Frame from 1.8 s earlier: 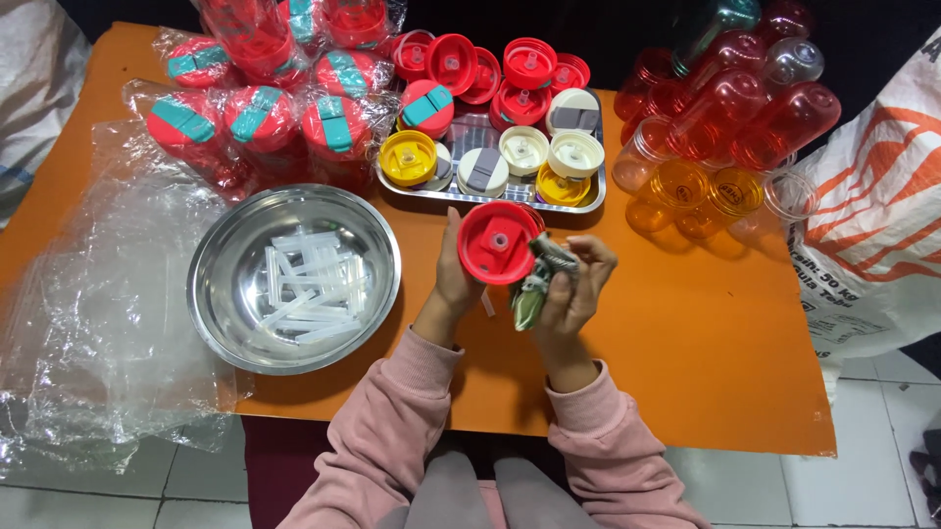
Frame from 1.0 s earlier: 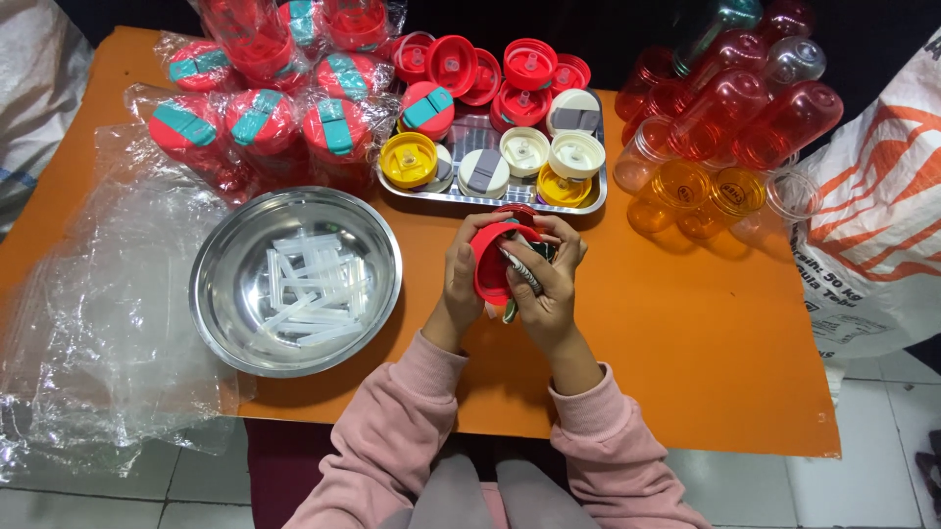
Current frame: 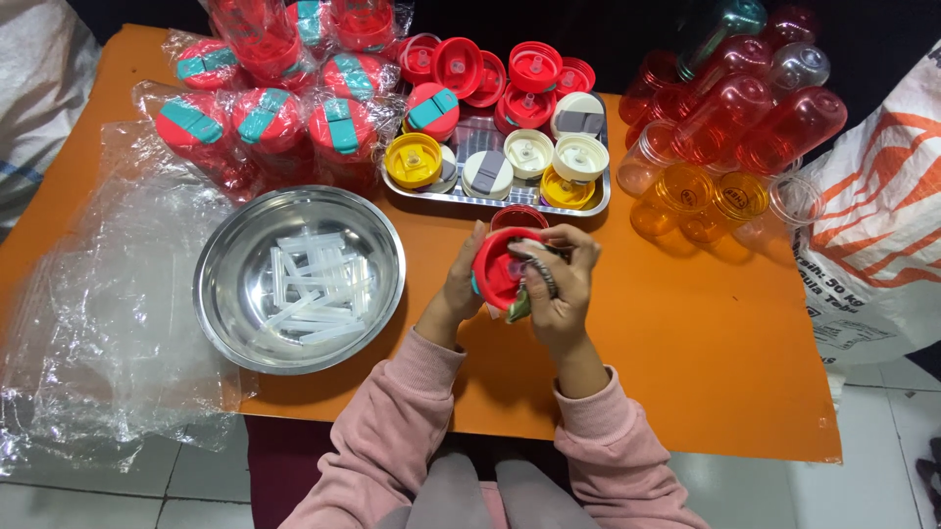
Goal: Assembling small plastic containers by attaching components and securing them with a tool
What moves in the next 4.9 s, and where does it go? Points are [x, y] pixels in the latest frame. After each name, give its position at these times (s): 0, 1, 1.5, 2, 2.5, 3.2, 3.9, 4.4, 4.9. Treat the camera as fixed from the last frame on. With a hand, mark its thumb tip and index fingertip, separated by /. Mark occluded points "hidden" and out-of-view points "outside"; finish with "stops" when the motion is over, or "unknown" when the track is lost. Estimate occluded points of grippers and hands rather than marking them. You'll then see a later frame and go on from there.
red lid with teal flip cap: [510, 267] [512, 284] [497, 243] [480, 241] [487, 240] [499, 233] [499, 233] [509, 237] [491, 235]
green and white patterned cloth: [532, 281] [530, 281] [522, 270] [489, 290] [502, 287] [512, 284] [515, 284] [510, 289] [502, 287]
left hand: [483, 224]/[537, 232] [501, 232]/[531, 253] [443, 214]/[503, 194] [427, 223]/[469, 195] [441, 238]/[478, 201] [462, 241]/[482, 191] [458, 249]/[479, 195] [470, 247]/[500, 194] [437, 220]/[490, 208]
right hand: [529, 267]/[515, 242] [522, 279]/[509, 273] [533, 258]/[522, 237] [476, 295]/[487, 271] [487, 284]/[489, 274] [503, 277]/[502, 268] [507, 275]/[510, 270] [503, 286]/[509, 275] [493, 274]/[495, 271]

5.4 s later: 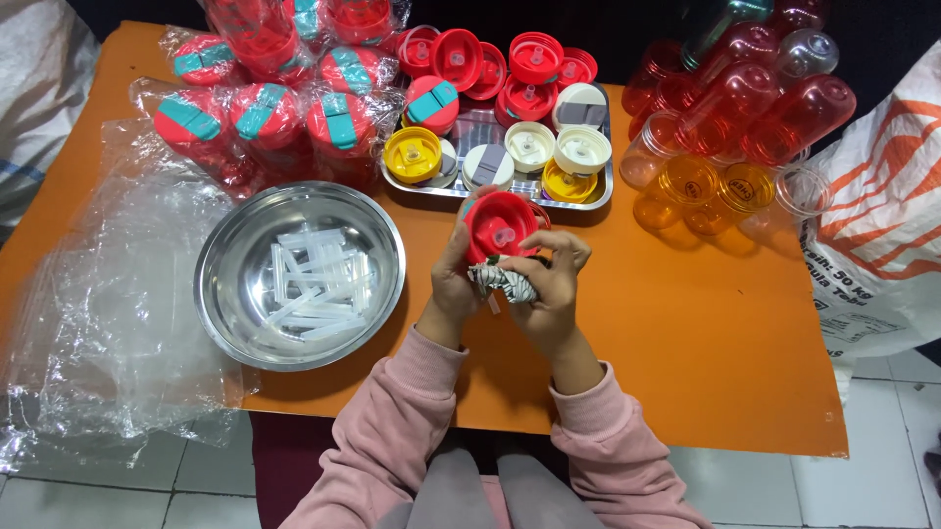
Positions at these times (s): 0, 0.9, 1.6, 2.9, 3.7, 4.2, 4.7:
red lid with teal flip cap: [501, 231] [500, 234] [500, 225] [506, 233] [499, 230] [489, 237] [481, 233]
left hand: [464, 228]/[493, 185] [476, 236]/[496, 187] [472, 251]/[480, 181] [463, 255]/[487, 192] [457, 250]/[481, 188] [442, 243]/[484, 188] [431, 228]/[477, 195]
right hand: [504, 279]/[501, 265] [490, 281]/[495, 266] [491, 288]/[495, 264] [485, 304]/[500, 270] [504, 271]/[521, 262] [496, 285]/[508, 262] [506, 299]/[502, 267]

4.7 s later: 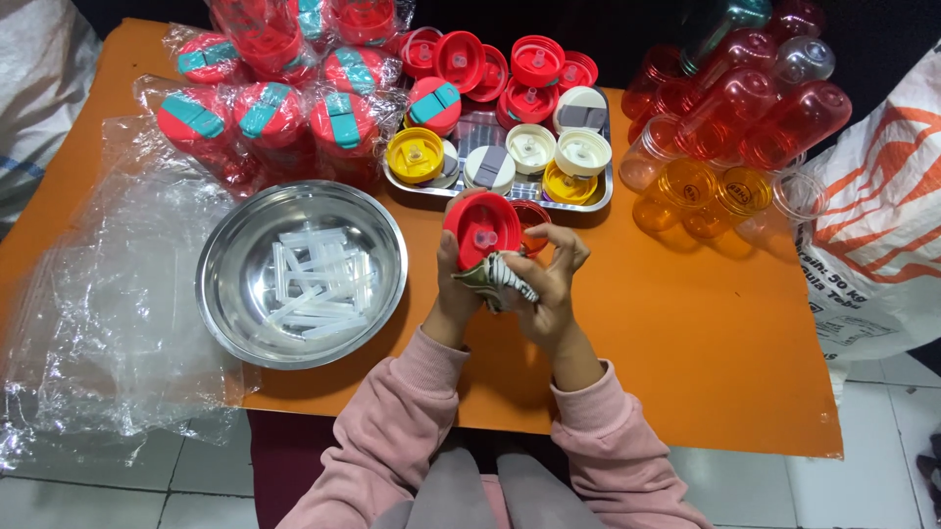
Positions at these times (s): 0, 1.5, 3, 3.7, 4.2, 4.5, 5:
red lid with teal flip cap: [484, 232] [502, 236] [510, 251] [511, 250] [508, 234] [522, 233] [523, 243]
green and white patterned cloth: [498, 279] [583, 244] [539, 255] [546, 250] [562, 261] [541, 279] [552, 279]
left hand: [435, 226]/[480, 194] [477, 242]/[495, 183] [467, 224]/[520, 214] [473, 226]/[522, 210] [483, 236]/[497, 187] [536, 274]/[519, 196] [541, 283]/[531, 209]
right hand: [508, 297]/[504, 266] [588, 277]/[589, 252] [523, 265]/[522, 257] [545, 258]/[541, 248] [575, 269]/[592, 260] [537, 274]/[536, 262] [553, 275]/[554, 259]

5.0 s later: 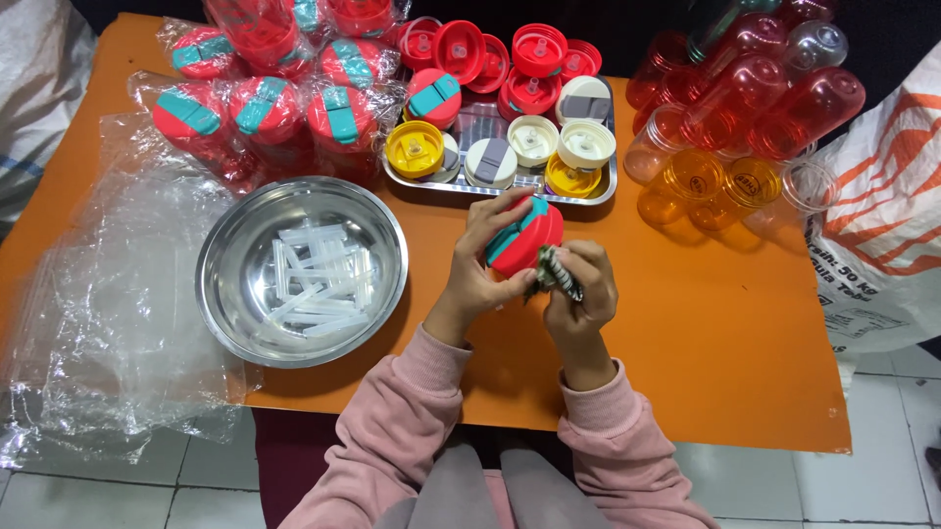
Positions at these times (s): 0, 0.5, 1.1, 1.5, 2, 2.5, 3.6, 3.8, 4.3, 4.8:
green and white patterned cloth: [553, 273] [550, 272] [534, 274] [546, 274] [530, 279] [530, 280] [541, 272] stops
left hand: [542, 277]/[531, 201] [538, 280]/[534, 207] [528, 270]/[469, 173] [520, 286]/[504, 184] [511, 262]/[493, 184] [496, 255]/[498, 190] [517, 274]/[510, 190] [528, 274]/[509, 192] [509, 264]/[509, 193] [507, 274]/[487, 185]
right hand: [554, 269]/[555, 253] [544, 261]/[548, 253] [530, 264]/[533, 257] [545, 262]/[547, 257] [527, 267]/[532, 263] [527, 268]/[533, 264] [538, 260]/[543, 255] [531, 261]/[536, 253] [541, 262]/[548, 251] [543, 266]/[546, 253]

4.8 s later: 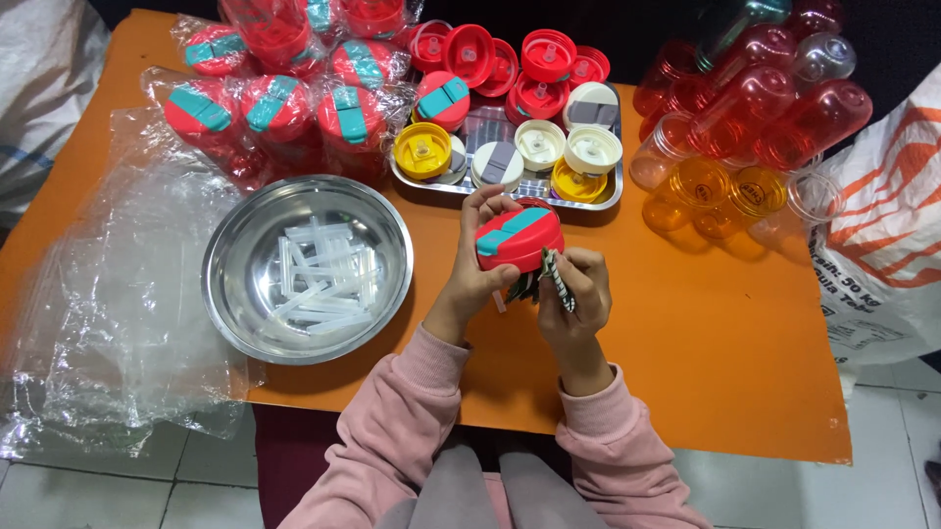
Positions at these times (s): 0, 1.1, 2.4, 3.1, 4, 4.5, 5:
red lid with teal flip cap: [519, 240] [517, 234] [518, 224] [512, 227] [524, 241] [525, 248] [525, 264]
left hand: [514, 277]/[496, 188] [500, 269]/[495, 180] [500, 273]/[493, 191] [492, 288]/[484, 196] [526, 285]/[520, 202] [522, 283]/[546, 222] [503, 279]/[549, 230]
right hand: [549, 271]/[553, 257] [536, 275]/[539, 263] [555, 257]/[559, 246] [560, 251]/[559, 240] [548, 287]/[535, 263] [556, 268]/[557, 251] [560, 268]/[560, 253]

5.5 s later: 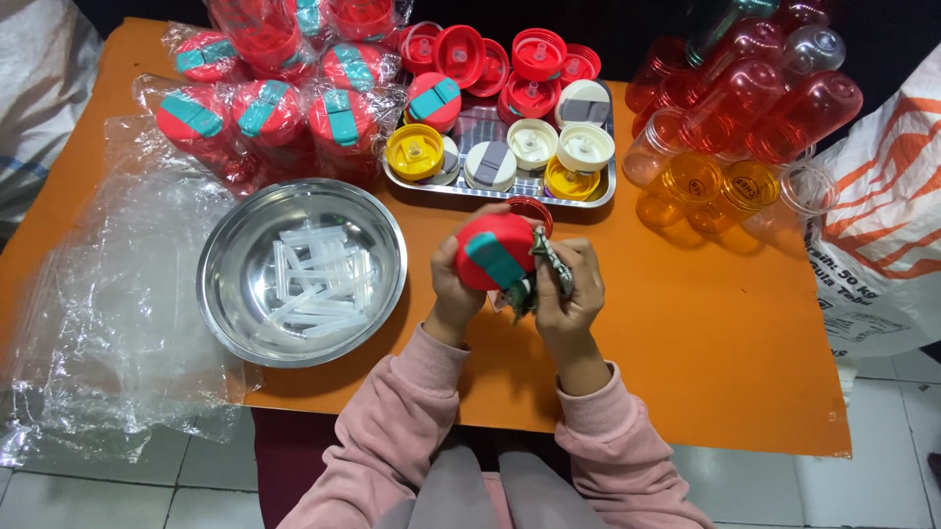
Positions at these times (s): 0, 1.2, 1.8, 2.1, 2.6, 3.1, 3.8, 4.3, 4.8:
red lid with teal flip cap: [496, 253] [489, 229] [499, 242] [504, 247] [515, 254] [489, 245] [481, 234] [498, 235] [517, 252]
green and white patterned cloth: [541, 273] [547, 268] [523, 273] [522, 276] [526, 276] [519, 276] [499, 284] [522, 292] [552, 287]
left hand: [465, 234]/[521, 211] [432, 218]/[477, 179] [451, 238]/[497, 201] [463, 243]/[509, 205] [488, 254]/[527, 213] [447, 232]/[503, 192] [433, 219]/[477, 186] [485, 252]/[511, 195] [538, 253]/[543, 247]
right hand: [545, 259]/[542, 244] [553, 261]/[559, 240] [518, 268]/[506, 254] [521, 266]/[509, 256] [521, 274]/[522, 251] [519, 269]/[500, 257] [501, 284]/[490, 266] [514, 269]/[508, 255] [552, 269]/[549, 253]

